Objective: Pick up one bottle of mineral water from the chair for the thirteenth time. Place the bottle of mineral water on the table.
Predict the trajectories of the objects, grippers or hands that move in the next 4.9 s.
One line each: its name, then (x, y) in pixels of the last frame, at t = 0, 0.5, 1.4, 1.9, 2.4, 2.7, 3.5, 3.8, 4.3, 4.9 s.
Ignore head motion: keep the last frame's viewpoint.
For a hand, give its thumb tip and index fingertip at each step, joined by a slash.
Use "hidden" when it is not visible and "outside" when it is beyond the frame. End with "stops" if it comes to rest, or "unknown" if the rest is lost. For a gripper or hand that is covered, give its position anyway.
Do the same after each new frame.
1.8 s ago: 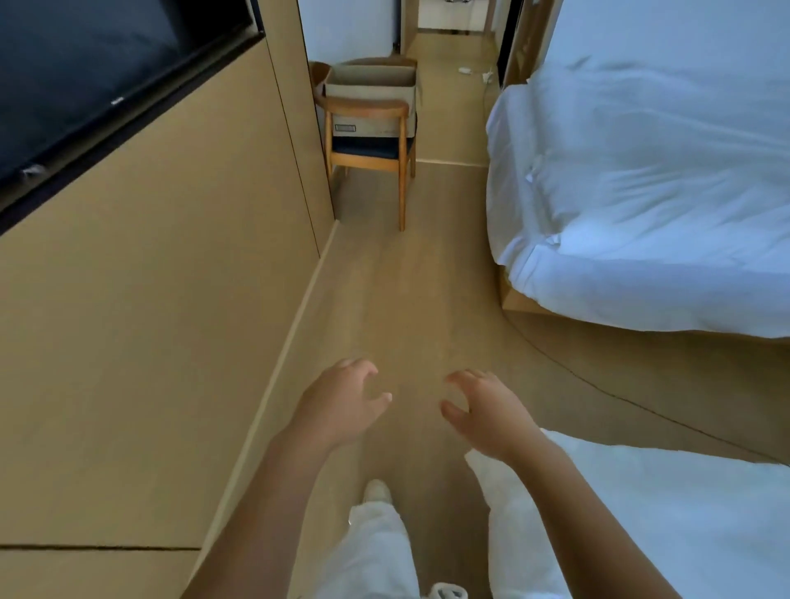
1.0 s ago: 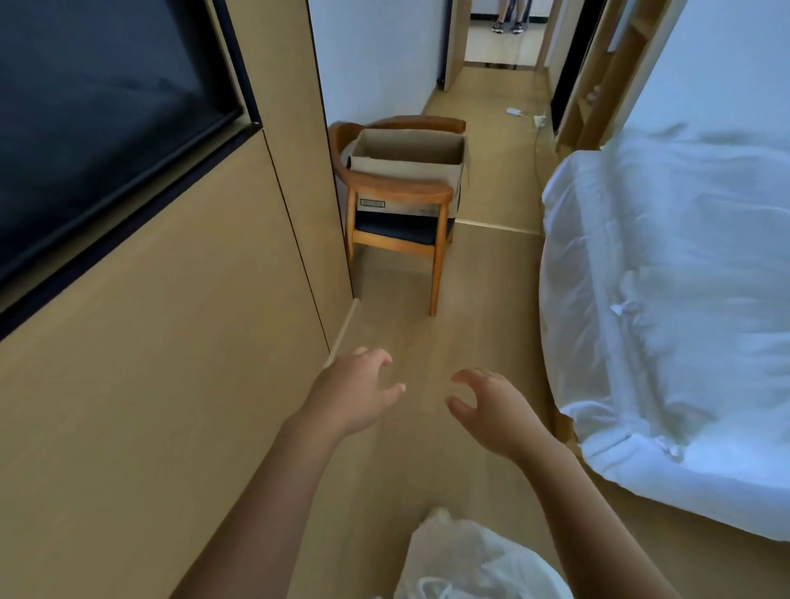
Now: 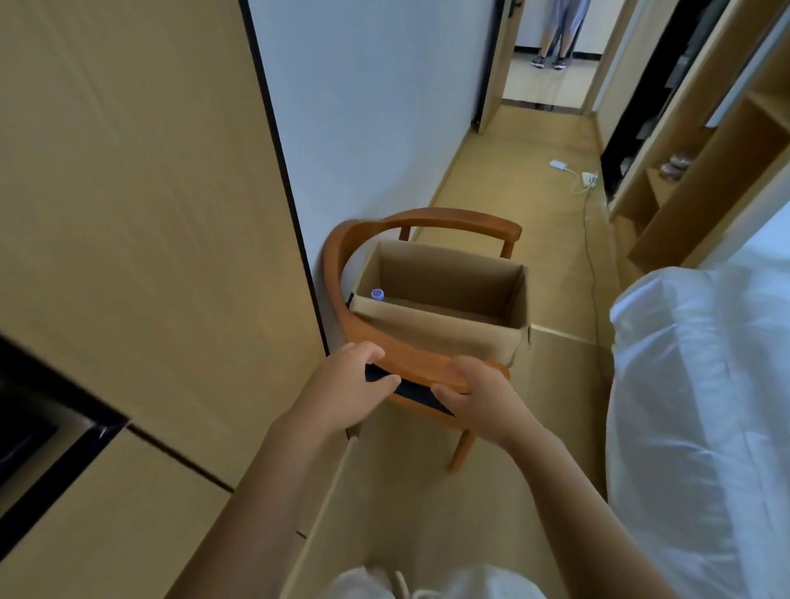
water bottle with purple cap: (378, 298) (378, 298) (384, 293) (397, 270) outside outside hidden hidden hidden hidden
left hand: (397, 370)/(386, 348) (389, 287)/(382, 280) (379, 292)/(370, 293) (405, 337)/(378, 330) outside outside unknown
right hand: (430, 381)/(432, 360) (393, 286)/(391, 278) (378, 286)/(381, 282) (386, 256)/(393, 251) outside unknown

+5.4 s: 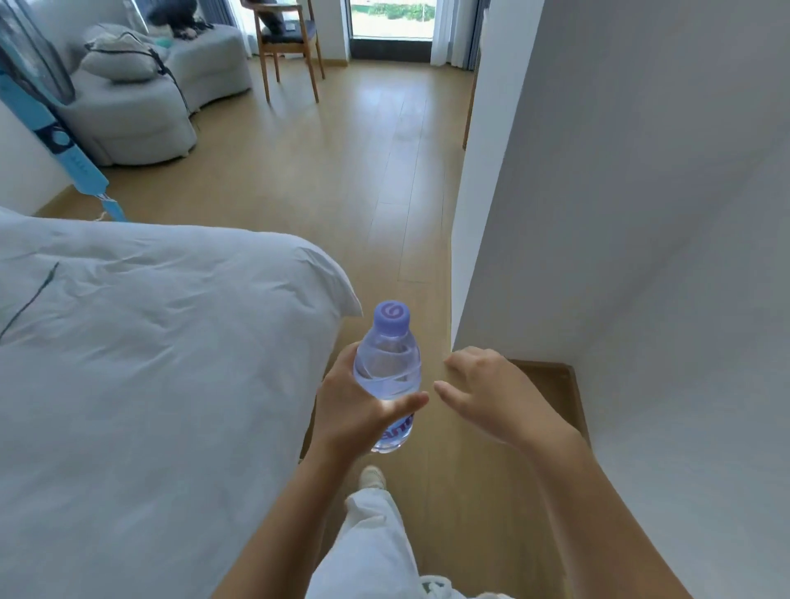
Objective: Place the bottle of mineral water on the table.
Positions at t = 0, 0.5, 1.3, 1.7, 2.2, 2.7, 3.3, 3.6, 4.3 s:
water bottle with purple cap: (388, 377) (346, 184) (375, 68) (387, 35) (399, 7) outside outside outside outside
left hand: (424, 400)/(387, 362) (372, 204)/(348, 181) (391, 76)/(378, 75) (399, 48)/(392, 42) (407, 17)/(405, 19) outside outside outside outside
right hand: (432, 377)/(442, 361) (385, 199)/(397, 196) (403, 91)/(409, 95) (403, 56)/(411, 60) (415, 25)/(422, 31) outside/(447, 1) outside outside outside

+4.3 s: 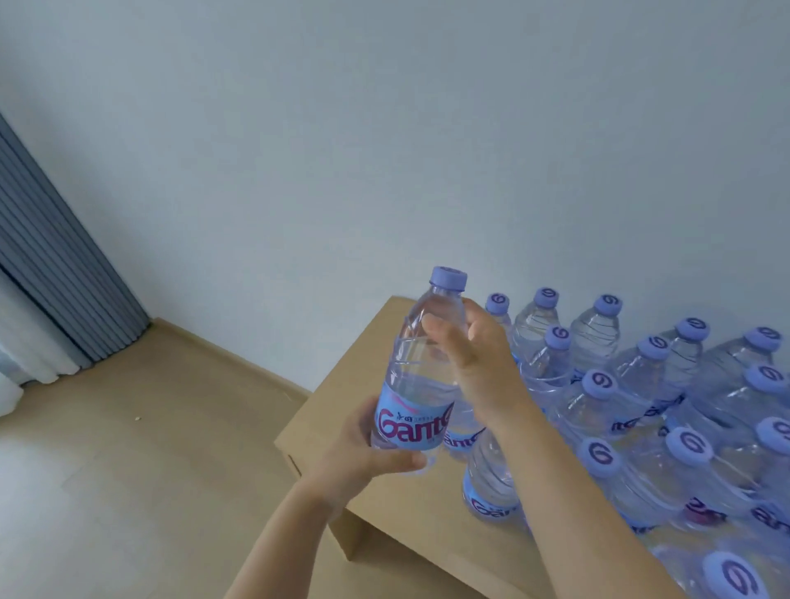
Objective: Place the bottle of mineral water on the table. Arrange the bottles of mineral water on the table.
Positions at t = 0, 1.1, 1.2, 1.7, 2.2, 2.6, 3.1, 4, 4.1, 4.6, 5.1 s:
water bottle with purple cap: (422, 373) (396, 303) (395, 301) (396, 285) (399, 266) (401, 262) (400, 254) stops
water bottle with purple cap: (464, 429) (464, 429) (464, 429) (464, 429) (464, 429) (464, 429) (479, 342) (411, 270) (404, 269) (379, 296) (382, 287)
left hand: (428, 470)/(419, 410) (394, 358)/(405, 342) (391, 353)/(391, 337) (395, 343)/(398, 331) (406, 322)/(397, 313) (412, 322)/(410, 311) (447, 346)/(451, 333) (408, 332)/(420, 320) (405, 330)/(413, 321) (380, 354)/(382, 327) (385, 344)/(389, 316)
right hand: (424, 319)/(413, 312) (389, 268)/(399, 267) (393, 268)/(399, 268) (386, 270)/(397, 261) (391, 261)/(406, 253) (393, 261)/(416, 246) (460, 322)/(483, 317) (411, 242)/(413, 241) (406, 240)/(407, 239) (371, 284)/(388, 277) (378, 285)/(391, 276)

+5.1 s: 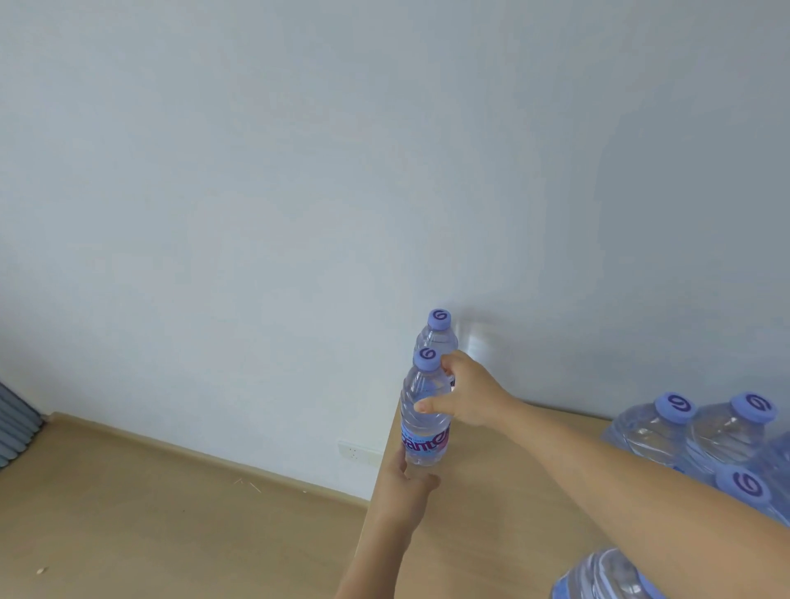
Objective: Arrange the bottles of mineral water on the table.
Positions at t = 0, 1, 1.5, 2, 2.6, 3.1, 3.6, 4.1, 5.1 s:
water bottle with purple cap: (605, 579) (605, 579) (568, 534) (497, 483) (422, 495) (419, 462) (417, 449) stops
left hand: (436, 482)/(432, 437) (512, 545)/(478, 492) outside/(545, 548) outside/(527, 560) (447, 556)/(425, 525) (432, 513)/(409, 478) (444, 546)/(419, 513) outside outside
right hand: (416, 403)/(426, 380) outside/(562, 543) (601, 539)/(579, 490) (488, 438)/(504, 409) (404, 522)/(430, 470) (401, 479)/(419, 430) (453, 472)/(464, 406) outside outside

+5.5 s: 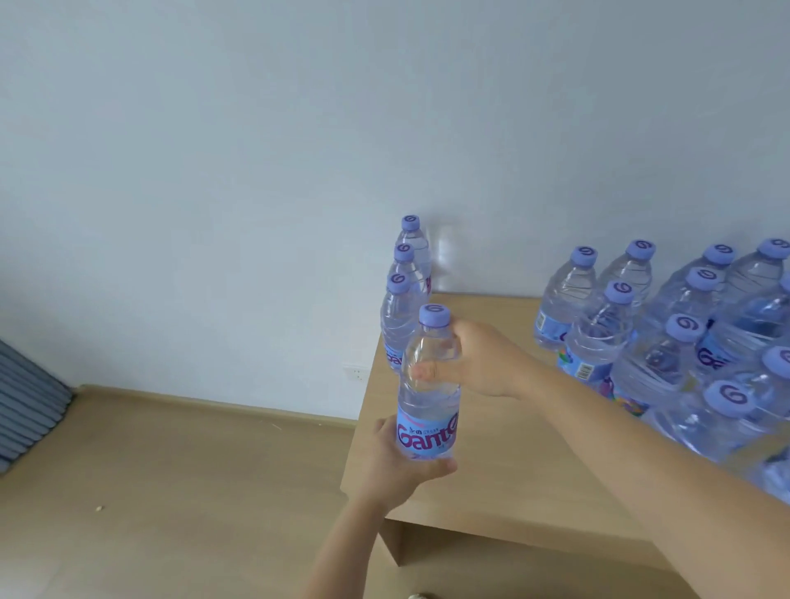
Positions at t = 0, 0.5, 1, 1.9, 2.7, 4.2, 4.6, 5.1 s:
water bottle with purple cap: (430, 385) (403, 369) (400, 365) (402, 356) stops
water bottle with purple cap: (691, 422) (691, 422) (691, 422) (674, 436) (546, 376) (394, 411) stops
left hand: (458, 467)/(430, 429) (421, 419)/(398, 389) (424, 421)/(375, 390) (666, 507)/(634, 433) (569, 490)/(545, 434) (422, 461)/(398, 432) (417, 455)/(397, 429) (517, 508)/(456, 461)
right hand: (407, 365)/(413, 346) (379, 362)/(387, 328) (382, 369)/(394, 315) (650, 416)/(703, 398) (536, 353)/(535, 317) (363, 431)/(395, 388) (363, 427)/(399, 378) (505, 422)/(510, 415)

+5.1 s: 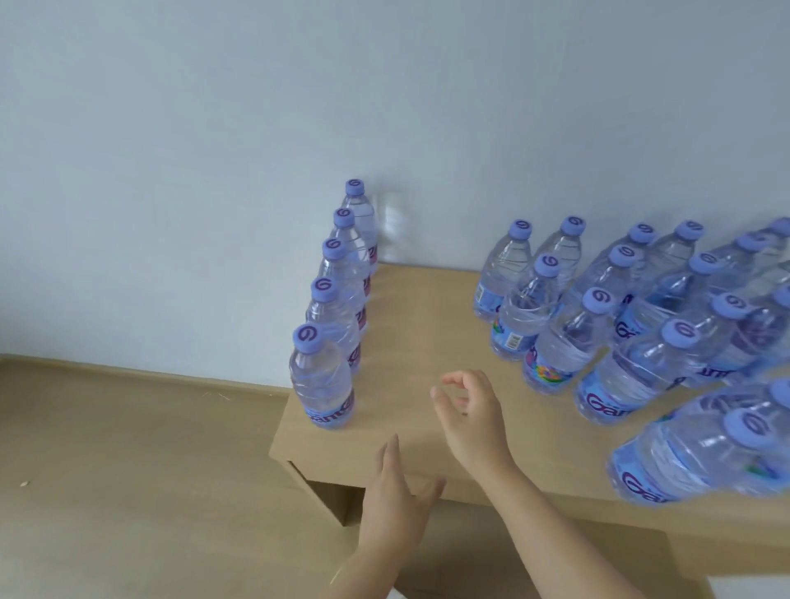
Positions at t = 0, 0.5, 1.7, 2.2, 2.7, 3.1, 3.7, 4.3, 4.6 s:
water bottle with purple cap: (525, 309) (525, 309) (486, 254) (477, 233) (433, 239) (408, 236) (398, 228) stops
left hand: (441, 468)/(389, 426) (514, 373)/(471, 337) (495, 323)/(460, 279) (494, 310)/(458, 275) (434, 308)/(411, 298) (414, 298)/(417, 281) (414, 284)/(390, 278) (487, 321)/(466, 298) (483, 319)/(463, 293)
right hand: (434, 388)/(439, 381) (527, 318)/(545, 297) (479, 214)/(492, 219) (465, 205)/(476, 195) (416, 231)/(437, 219) (389, 237)/(410, 222) (381, 233)/(409, 214) (486, 242)/(530, 223) (492, 242)/(515, 242)

